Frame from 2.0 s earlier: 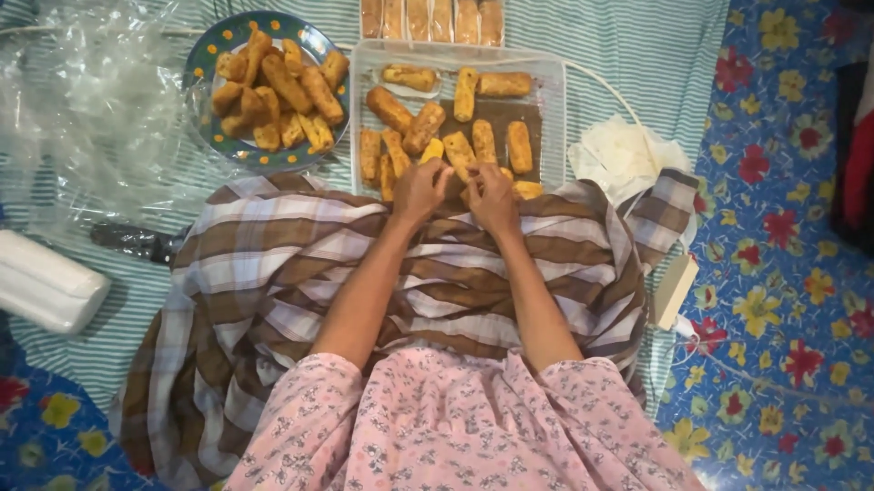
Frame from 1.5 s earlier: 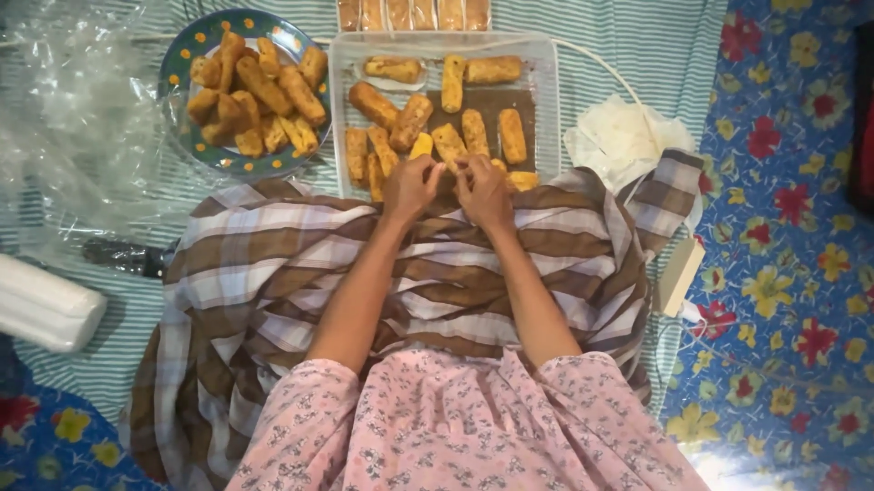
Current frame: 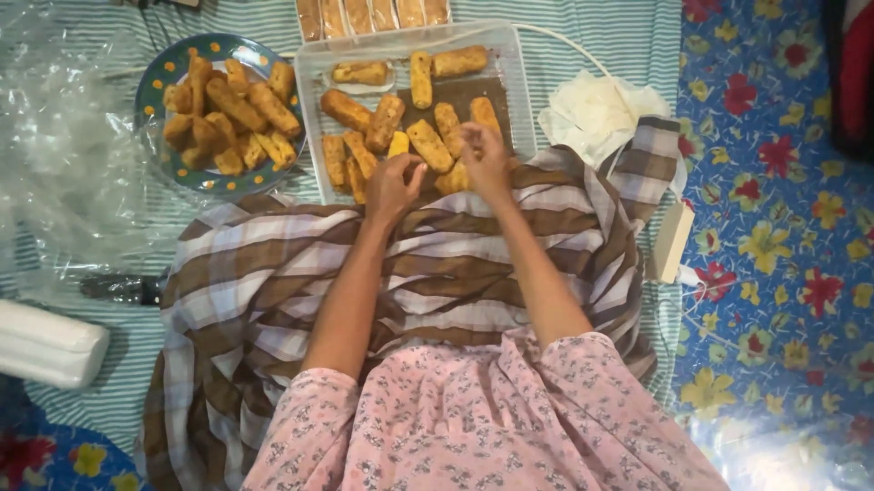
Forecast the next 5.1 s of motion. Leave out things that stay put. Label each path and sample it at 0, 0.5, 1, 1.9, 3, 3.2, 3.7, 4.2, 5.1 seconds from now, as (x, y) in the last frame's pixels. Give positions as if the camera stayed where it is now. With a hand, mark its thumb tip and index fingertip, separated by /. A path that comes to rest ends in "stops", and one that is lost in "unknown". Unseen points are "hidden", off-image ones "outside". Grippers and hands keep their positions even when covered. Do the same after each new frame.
white oval paper liner: hidden hidden hidden hidden (442, 141) (441, 141) (439, 142) (434, 142) (462, 143)
left hand: (425, 168)/(422, 162) (426, 170)/(424, 167) (426, 171)/(425, 169) (424, 170)/(422, 170) (421, 157)/(420, 154) (420, 156)/(420, 158) (416, 158)/(415, 155) (421, 164)/(408, 149) (392, 142)/(385, 145)
right hand: (463, 145)/(463, 126) (586, 135)/(596, 117) (568, 152)/(582, 131) (621, 118)/(626, 112) (473, 121)/(470, 107) (451, 134)/(456, 117) (431, 167)/(448, 130) (436, 166)/(450, 124) (500, 130)/(487, 116)

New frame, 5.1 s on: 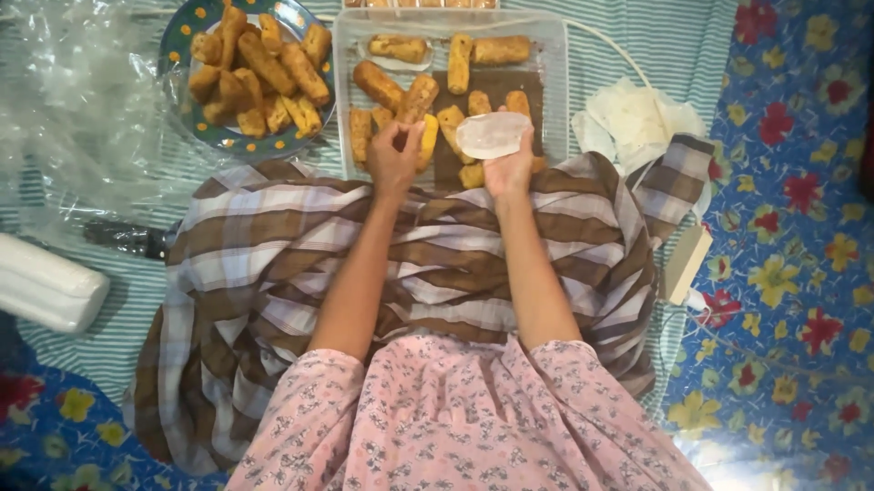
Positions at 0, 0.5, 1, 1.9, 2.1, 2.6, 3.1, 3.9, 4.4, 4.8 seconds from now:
white oval paper liner: (492, 135) (490, 135) (487, 134) (468, 141) (465, 141) (470, 144) (563, 142) (568, 139) (567, 132) (495, 130)
golden fried roll: (518, 108) (518, 108) (518, 108) (518, 108) (518, 108) (518, 108) (518, 108) (516, 96) (515, 89) (466, 116)
left hand: (424, 127)/(417, 129) (414, 123)/(411, 118) (431, 141)/(425, 131) (446, 146)/(432, 128) (443, 151)/(437, 135) (444, 145)/(441, 137) (470, 132)/(470, 122) (519, 124)/(524, 115) (495, 108)/(500, 81) (471, 140)/(456, 105)
right hand: (533, 127)/(520, 110) (534, 127)/(515, 112) (528, 124)/(510, 110) (489, 121)/(474, 117) (487, 123)/(473, 116) (486, 129)/(480, 120) (606, 137)/(588, 123) (618, 145)/(591, 118) (622, 138)/(591, 108) (552, 116)/(515, 100)

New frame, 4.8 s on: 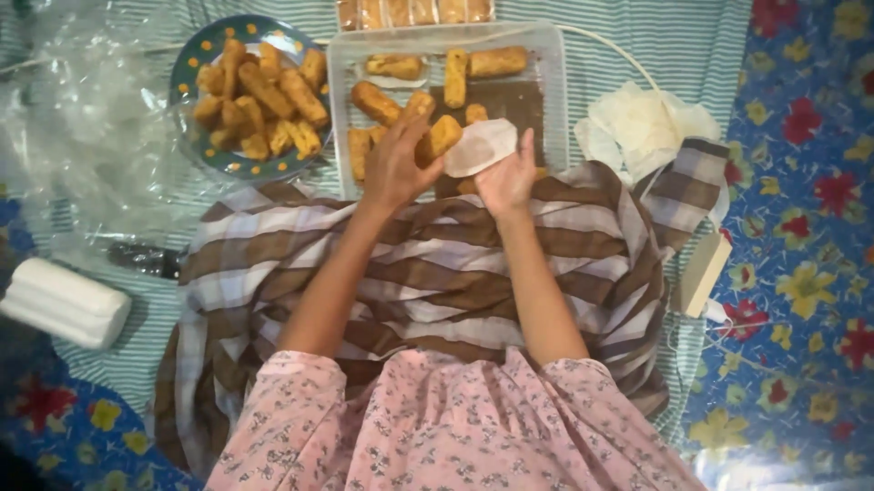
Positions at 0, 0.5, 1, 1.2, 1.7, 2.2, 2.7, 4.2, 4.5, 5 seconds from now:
white oval paper liner: (481, 147) (462, 151) (463, 145) (462, 146) (464, 154) (461, 154) (462, 153) (460, 151) (460, 147) (460, 128)
golden fried roll: (438, 139) (449, 152) (453, 151) (454, 151) (458, 154) (457, 144) (457, 145) (451, 151) (449, 151) (449, 131)
left hand: (449, 161)/(432, 128) (451, 173)/(435, 148) (460, 175)/(442, 137) (457, 166)/(436, 127) (441, 166)/(440, 148) (439, 150)/(434, 138) (441, 150)/(434, 138) (446, 181)/(437, 131) (440, 178)/(438, 144) (439, 152)/(437, 122)
right hand: (537, 130)/(499, 115) (507, 128)/(466, 119) (507, 125)/(466, 118) (512, 128)/(474, 121) (514, 127)/(480, 122) (502, 142)/(477, 125) (489, 153)/(477, 126) (516, 129)/(479, 120) (520, 131)/(479, 123) (530, 136)/(486, 119)

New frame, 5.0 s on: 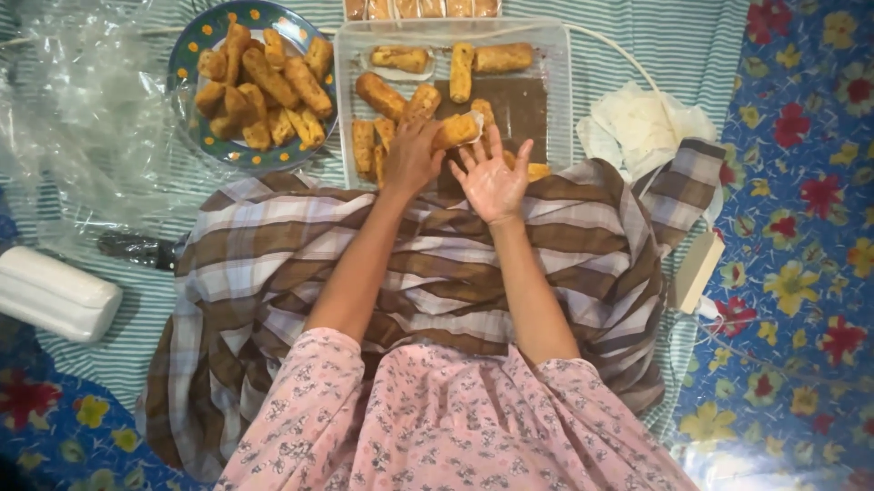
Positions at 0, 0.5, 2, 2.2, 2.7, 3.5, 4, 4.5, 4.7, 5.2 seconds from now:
golden fried roll: (455, 132) (469, 124) (459, 114) stops
small clear plastic bag: hidden hidden hidden hidden hidden (165, 63) (456, 98) (479, 125) (483, 128) (485, 135)
left hand: (443, 153)/(442, 123) (459, 146)/(458, 115) (105, 116)/(73, 101) (71, 143)/(23, 142) (82, 158)/(82, 159) (47, 53)/(35, 56) (396, 112)/(388, 114) (433, 141)/(416, 131) (442, 150)/(419, 136) (446, 162)/(450, 146)
right hand: (536, 141)/(492, 123) (546, 148)/(508, 125) (545, 144)/(508, 124) (544, 145)/(506, 125) (550, 144)/(511, 124) (546, 141)/(516, 123) (504, 146)/(498, 116) (519, 110)/(490, 97) (526, 113)/(489, 98) (517, 111)/(486, 102)

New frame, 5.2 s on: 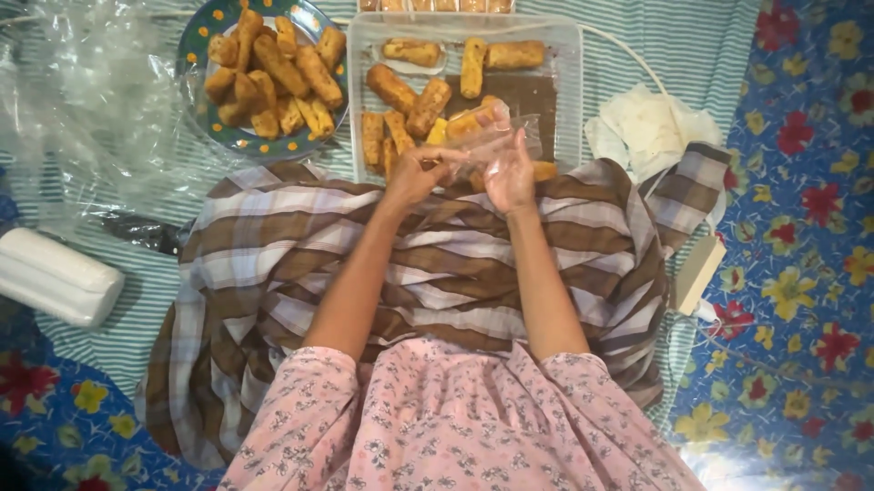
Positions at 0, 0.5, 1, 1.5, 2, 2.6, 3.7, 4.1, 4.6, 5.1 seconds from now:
white oval paper liner: (478, 124) (478, 124) (478, 124) (478, 124) (478, 124) (478, 124) (485, 120) (478, 123) (468, 142) (474, 166)
golden fried roll: (472, 123) (472, 123) (472, 123) (472, 123) (472, 123) (472, 123) (475, 118) (469, 124) (453, 147) (462, 171)
small clear plastic bag: (494, 143) (495, 142) (497, 147) (502, 144) (501, 144) (526, 158) (527, 159) (534, 155) (540, 142) (536, 138)
left hand: (453, 169)/(459, 154) (451, 172)/(461, 151) (460, 176)/(465, 159) (465, 173)/(473, 159) (468, 178)/(476, 158) (458, 155)/(449, 125) (459, 147)/(462, 107) (465, 151)/(453, 123) (443, 181)/(438, 140) (454, 196)/(452, 155)
right hand: (528, 121)/(497, 111) (531, 131)/(524, 108) (526, 137)/(512, 112) (526, 135)/(513, 108) (524, 131)/(512, 107) (570, 143)/(557, 119) (574, 144)/(555, 119) (583, 139)/(562, 114) (597, 130)/(573, 102) (598, 127)/(570, 97)

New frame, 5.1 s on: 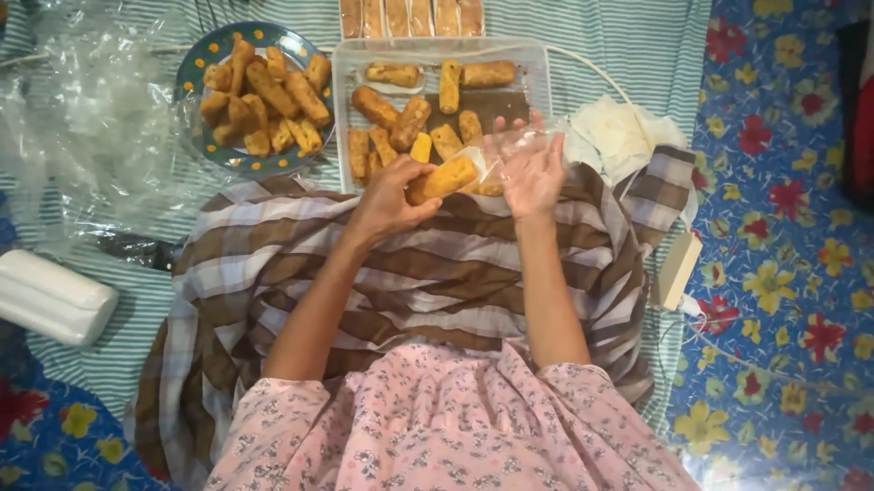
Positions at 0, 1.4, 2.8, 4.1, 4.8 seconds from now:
white oval paper liner: (456, 173) (483, 152) (476, 125) (472, 139) (470, 124)
golden fried roll: (445, 179) (479, 157) (476, 138) (470, 150) (473, 135)
small clear plastic bag: (513, 150) (505, 144) (496, 121) (497, 125) (489, 121)
left hand: (440, 204)/(436, 166) (481, 182)/(475, 141) (455, 177)/(445, 153) (448, 174)/(441, 162) (438, 168)/(429, 167)
right hand: (568, 137)/(541, 111) (527, 136)/(520, 107) (464, 149)/(481, 102) (509, 114)/(512, 82) (457, 140)/(482, 98)

